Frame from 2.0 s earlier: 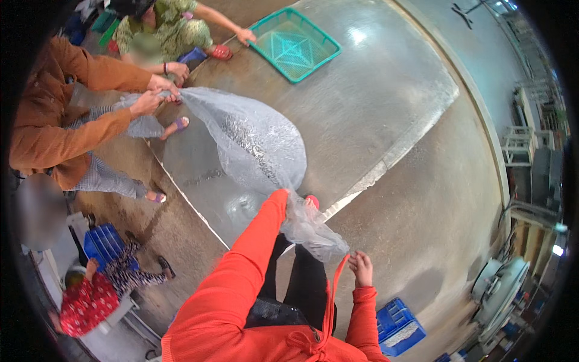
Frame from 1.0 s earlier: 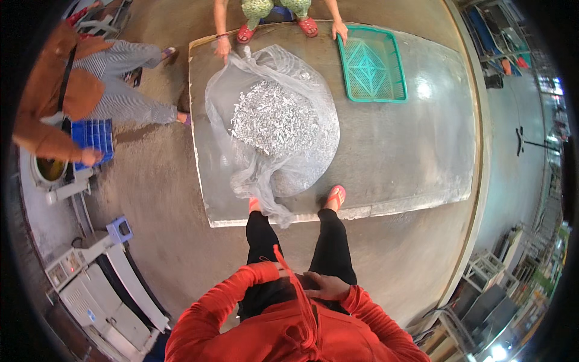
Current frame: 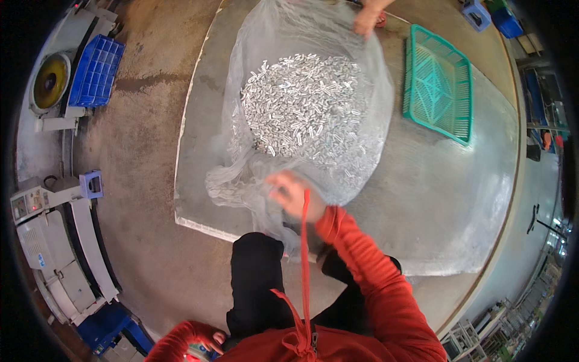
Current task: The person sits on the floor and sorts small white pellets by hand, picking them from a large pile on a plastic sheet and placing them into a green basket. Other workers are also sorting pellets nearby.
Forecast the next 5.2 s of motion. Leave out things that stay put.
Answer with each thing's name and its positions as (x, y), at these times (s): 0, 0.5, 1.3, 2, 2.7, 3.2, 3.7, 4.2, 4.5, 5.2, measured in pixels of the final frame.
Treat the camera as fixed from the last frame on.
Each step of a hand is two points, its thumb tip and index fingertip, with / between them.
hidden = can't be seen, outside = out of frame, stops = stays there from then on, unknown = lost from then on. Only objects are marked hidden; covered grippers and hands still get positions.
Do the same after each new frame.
translucent mesh sheet: (303, 118) (303, 142) (305, 166) (297, 151) (301, 140) stops
large pile of white pellets: (306, 107) (306, 107) (306, 107) (306, 107) (306, 107) (306, 107) (313, 132) (309, 136) (307, 142) (308, 145)
left hand: (217, 345)/(220, 337) (275, 207)/(283, 169) (251, 160)/(253, 157) (231, 215)/(231, 212) (288, 75)/(292, 77) (342, 207)/(334, 211) (319, 203)/(326, 194) (301, 170)/(320, 165) (300, 126)/(319, 114) (284, 195)/(292, 194)
right hand: (273, 196)/(269, 179) (295, 229)/(291, 199) (331, 219)/(319, 214) (335, 238)/(324, 227) (275, 156)/(282, 159) (379, 109)/(375, 107) (355, 185)/(364, 179) (327, 181)/(351, 163) (339, 160)/(347, 145) (315, 205)/(313, 201)

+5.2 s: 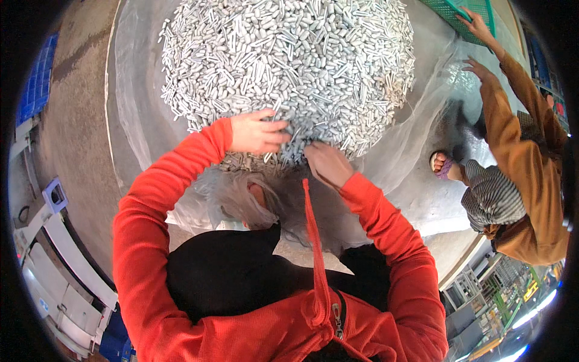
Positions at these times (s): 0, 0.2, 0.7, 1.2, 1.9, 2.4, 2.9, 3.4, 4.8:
translucent mesh sheet: (285, 95) (285, 95) (285, 95) (285, 95) (287, 91) (276, 80) (301, 53) stops
large pile of white pellets: (288, 68) (286, 70) (286, 66) (287, 37) (304, 39) stops
left hand: (261, 149)/(274, 145) (261, 102)/(275, 85) (241, 172)/(218, 154) (266, 101)/(272, 91) (288, 237)/(318, 215) (307, 206)/(319, 200) (292, 178)/(296, 173) (302, 65)/(304, 54) (402, 143)/(402, 139)
right hand: (313, 158)/(309, 151) (310, 98)/(306, 87) (291, 178)/(300, 168) (295, 111)/(303, 86) (359, 210)/(359, 194) (375, 197)/(378, 189) (379, 90)/(375, 81) (319, 57)/(322, 51) outside

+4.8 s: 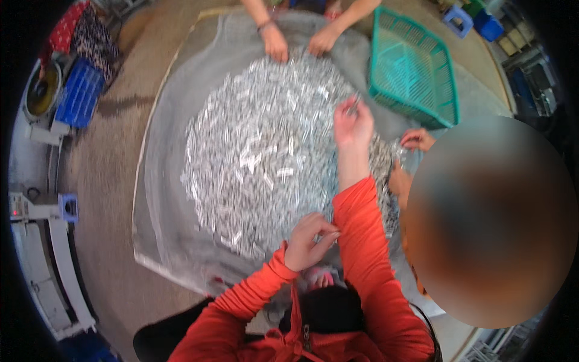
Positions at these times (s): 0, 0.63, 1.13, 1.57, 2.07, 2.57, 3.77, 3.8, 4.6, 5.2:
handful of white pellets: hidden hidden hidden hidden (310, 147) (297, 155) (307, 143) (308, 144) (307, 152) (294, 163)
handful of white pellets: hidden hidden hidden hidden (244, 173) (266, 163) (261, 151) (265, 152) (262, 168) (261, 174)
left hand: (336, 235)/(334, 231) (221, 126)/(224, 127) (165, 116)/(164, 114) (275, 161)/(272, 153) (250, 165)/(252, 160) (269, 163)/(262, 162) (262, 155)/(254, 152) (266, 158)/(257, 154) (266, 168)/(263, 163) (266, 178)/(263, 170)
right hand: (354, 104)/(353, 102) (248, 179)/(249, 170) (245, 263)/(242, 260) (294, 151)/(305, 147) (305, 152)/(302, 145) (295, 157)/(295, 156) (304, 137)/(300, 137) (303, 139)/(299, 139) (298, 153)/(300, 150) (291, 164)/(294, 157)

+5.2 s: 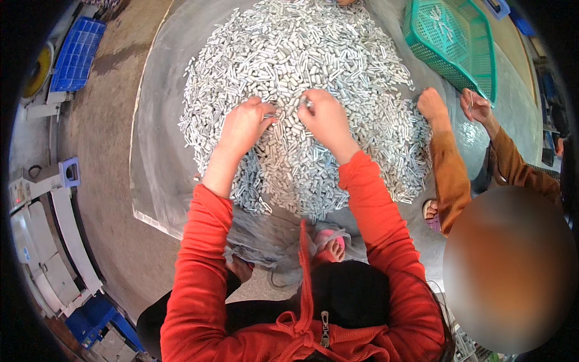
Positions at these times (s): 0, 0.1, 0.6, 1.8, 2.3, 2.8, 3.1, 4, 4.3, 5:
handful of white pellets: (308, 104) (328, 97) (337, 121) (337, 126) (346, 117) (358, 125) (389, 85) hidden hidden hidden
handful of white pellets: (268, 116) (268, 115) (250, 144) (240, 150) (298, 129) (352, 123) (389, 85) hidden hidden hidden
handful of white pellets: hidden hidden hidden hidden hidden hidden hidden (347, 123) (352, 118) (342, 110)
left hand: (273, 121)/(270, 112) (271, 119)/(267, 113) (242, 123)/(254, 121) (231, 130)/(244, 112) (289, 99)/(298, 100) (375, 126)/(375, 119) (367, 121)/(371, 103) (302, 95)/(296, 89) (306, 131)/(305, 125) (286, 89)/(280, 82)
right hand: (305, 105)/(308, 97) (314, 100)/(313, 89) (348, 102)/(324, 99) (329, 114)/(321, 109) (341, 107)/(334, 99) (368, 103)/(345, 95) (422, 81)/(414, 70) (340, 122)/(346, 117) (352, 112)/(350, 106) (341, 105)/(342, 104)

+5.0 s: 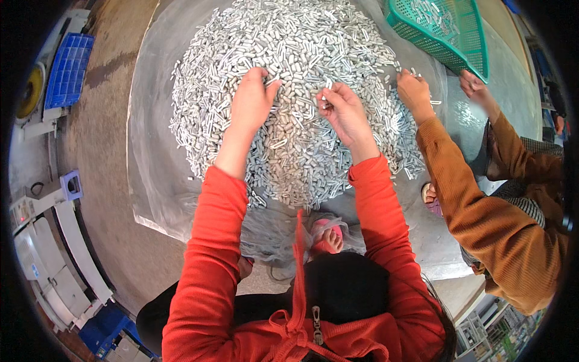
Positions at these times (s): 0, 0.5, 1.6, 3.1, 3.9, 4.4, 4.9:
handful of white pellets: (326, 96) (304, 111) (322, 120) (309, 137) (273, 123) (307, 124) (432, 23)
left hand: (268, 80)/(262, 75) (267, 116)/(261, 112) (301, 114)/(299, 109) (271, 137)/(268, 134) (253, 130)/(245, 125) (314, 135)/(309, 124) (278, 137)/(280, 124)
right hand: (324, 91)/(326, 90) (297, 116)/(306, 108) (320, 123)/(323, 116) (303, 141)/(308, 135) (268, 127)/(274, 121) (313, 107)/(299, 110) (456, 30)/(434, 14)

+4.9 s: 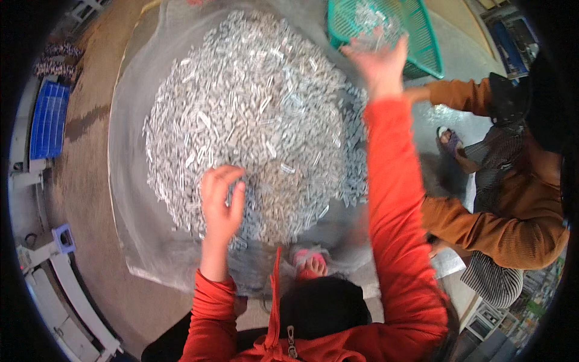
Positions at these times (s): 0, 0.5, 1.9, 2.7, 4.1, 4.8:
handful of white pellets: hidden hidden (274, 139) (253, 132) (293, 137) (282, 153)
left hand: (243, 184)/(242, 172) (250, 245)/(228, 229) (250, 148)/(242, 143) (229, 130)/(228, 123) (250, 149)/(242, 151) (256, 176)/(248, 172)
right hand: (402, 39)/(379, 28) (318, 220)/(323, 209) (270, 144)/(275, 134) (252, 138)/(258, 129) (280, 145)/(282, 136) (272, 158)/(275, 151)

